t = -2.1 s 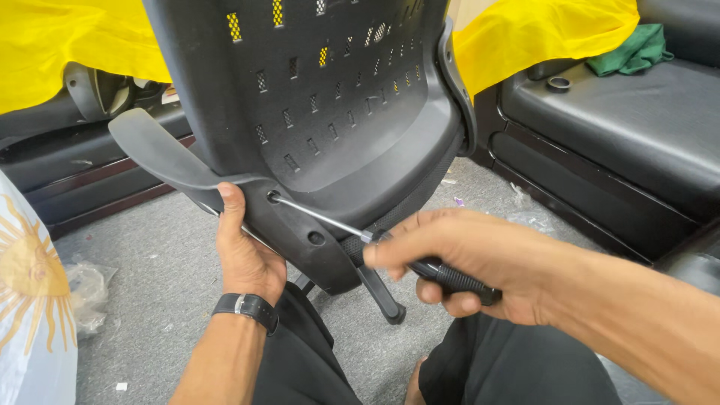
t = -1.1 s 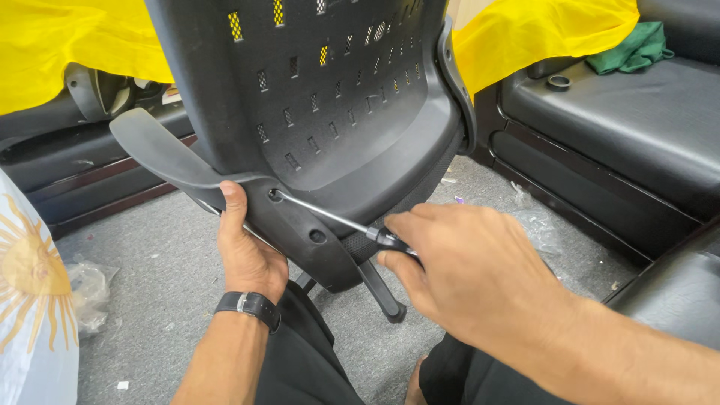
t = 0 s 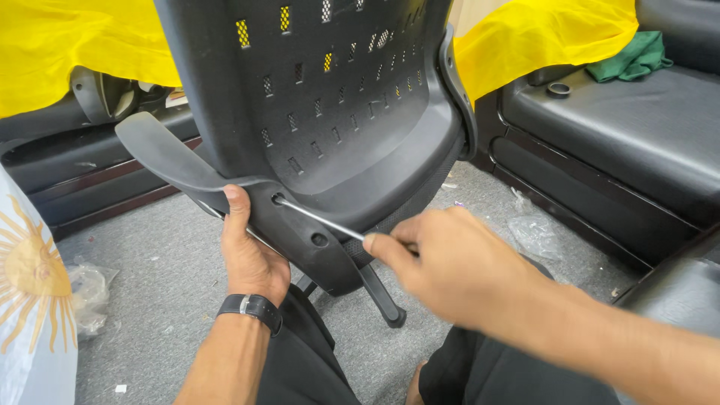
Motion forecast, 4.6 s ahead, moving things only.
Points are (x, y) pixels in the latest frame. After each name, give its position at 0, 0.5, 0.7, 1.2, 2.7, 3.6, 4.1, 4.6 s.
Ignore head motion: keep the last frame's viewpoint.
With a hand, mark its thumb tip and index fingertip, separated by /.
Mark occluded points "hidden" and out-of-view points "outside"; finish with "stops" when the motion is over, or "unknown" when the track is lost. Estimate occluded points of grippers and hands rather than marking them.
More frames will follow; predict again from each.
flathead screwdriver with black handle: (367, 239) (385, 244) (378, 236) (383, 242) (384, 243) (375, 239) (377, 241) (378, 250)
right hand: (372, 241)/(395, 256) (374, 264)/(388, 233) (364, 251)/(381, 224) (389, 268)/(383, 259) (369, 223)/(380, 261) (373, 239)/(387, 255) (362, 250)/(381, 234) (381, 235)/(381, 269)

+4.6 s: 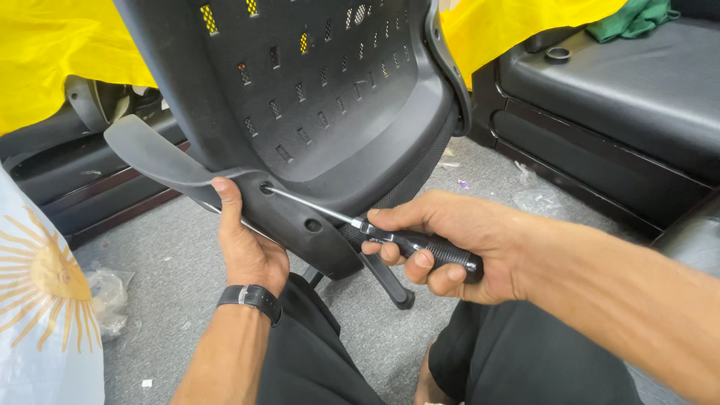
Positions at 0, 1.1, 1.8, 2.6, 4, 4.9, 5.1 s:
flathead screwdriver with black handle: (374, 231) (547, 276) outside outside outside outside outside
black office chair with armrests: (326, 134) (331, 148) stops
brass screw with dark head: hidden hidden outside outside outside outside (693, 314)
left hand: (216, 183)/(253, 178) (442, 246)/(412, 240) (709, 327)/(693, 313) outside (693, 299)/(679, 289) outside (664, 289)/(658, 295)
right hand: (375, 214)/(378, 249) (540, 287)/(557, 326) outside outside outside outside outside/(717, 327)

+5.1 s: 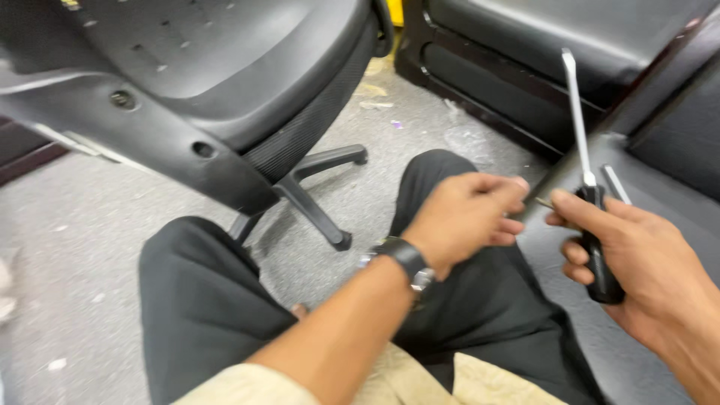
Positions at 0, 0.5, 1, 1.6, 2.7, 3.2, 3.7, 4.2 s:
flathead screwdriver with black handle: (591, 183) (386, 189) (334, 174) (204, 119) (197, 125) (206, 129) (199, 136) (194, 140)
brass screw with dark head: (543, 202) (354, 214) (300, 201) (183, 148) (184, 151) (183, 148) (180, 157) (179, 160)
left hand: (520, 181)/(521, 192) (338, 209)/(361, 207) (284, 191)/(305, 194) (145, 170)/(150, 166) (175, 154)/(193, 170) (24, 39)/outside (102, 76)/outside (125, 92)/outside
right hand: (565, 197)/(560, 211) (367, 209)/(364, 226) (313, 207)/(309, 212) (190, 155)/(202, 154) (183, 152)/(195, 167) (190, 154)/(197, 153) (186, 164)/(202, 166) (181, 167)/(190, 164)

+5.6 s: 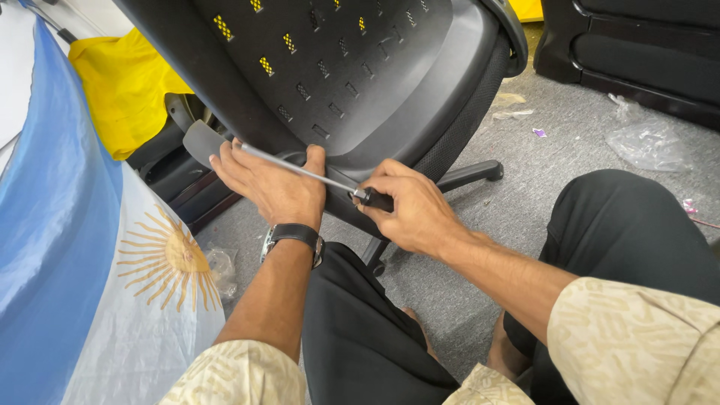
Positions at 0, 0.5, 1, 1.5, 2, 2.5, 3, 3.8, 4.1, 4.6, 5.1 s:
flathead screwdriver with black handle: (359, 194) (367, 177) (355, 182) (368, 187) (361, 201) (398, 175) (374, 180) (361, 191) (368, 169) (373, 161) (379, 162)
brass screw with dark head: (353, 197) (353, 196) (355, 198) (356, 200) (355, 192) (369, 184) (363, 184) (358, 186) (356, 187) stops
left hand: (315, 150)/(236, 139) (316, 150)/(234, 138) (316, 153)/(236, 137) (316, 151)/(236, 140) (303, 134)/(242, 136) (294, 115)/(250, 124) (297, 121)/(253, 127) (300, 127)/(257, 135) (299, 127)/(255, 131) (295, 132)/(254, 137) (278, 176)/(290, 179)
right hand: (359, 209)/(359, 197) (360, 198)/(363, 192) (357, 200)/(359, 195) (362, 205)/(363, 199) (368, 208)/(362, 191) (380, 193)/(383, 192) (368, 196)/(373, 186) (373, 200)/(359, 183) (352, 190)/(359, 167) (353, 195)/(367, 180) (352, 189)/(370, 183)

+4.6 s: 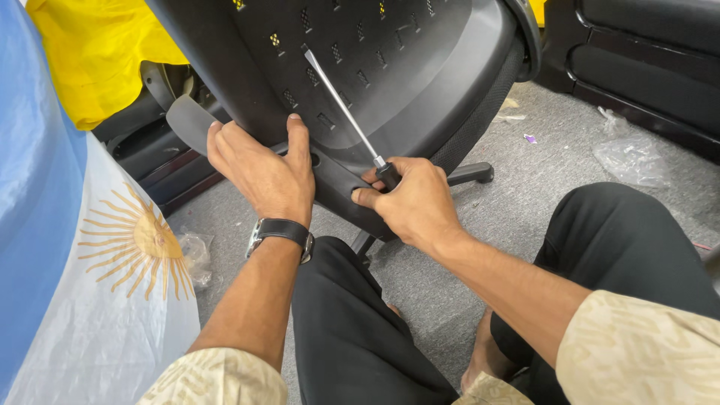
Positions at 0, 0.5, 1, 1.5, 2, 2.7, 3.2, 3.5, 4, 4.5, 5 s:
flathead screwdriver with black handle: (380, 163) (387, 165) (392, 157) (388, 157) (432, 183) (471, 247) (463, 238) (461, 238) (456, 226) (461, 238) (447, 237)
left hand: (298, 123)/(251, 124) (276, 170)/(285, 172) (292, 152)/(331, 157) (295, 158)/(330, 159) (315, 162)/(318, 169) (350, 183)/(322, 168) (325, 168)/(331, 162) (325, 163)/(330, 161) (330, 162)/(325, 158) (332, 162)/(328, 161) (325, 163)/(324, 164)
right hand: (357, 197)/(371, 182) (356, 191)/(373, 186) (356, 180)/(374, 181) (363, 186)/(376, 182) (414, 211)/(419, 196) (480, 276)/(482, 243) (474, 266)/(473, 229) (476, 251)/(474, 269) (472, 250)/(476, 226) (472, 268)/(480, 254) (468, 234)/(465, 268)

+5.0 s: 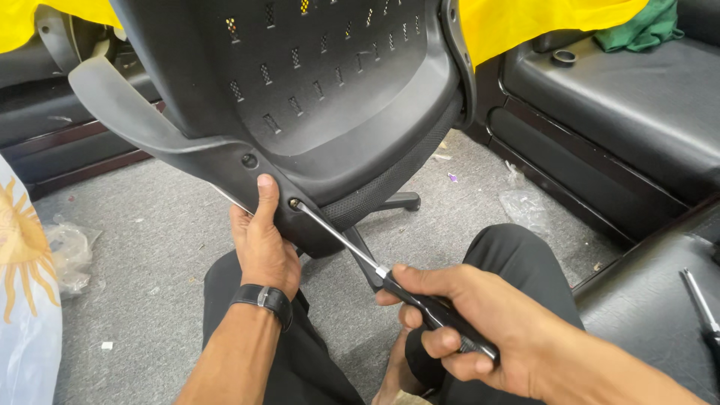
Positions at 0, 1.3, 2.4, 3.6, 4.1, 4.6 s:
right hand: (407, 275)/(399, 309) (390, 295)/(408, 285) (377, 290)/(397, 318) (412, 268)/(396, 299) (400, 299)/(411, 276) (384, 297)/(388, 316)

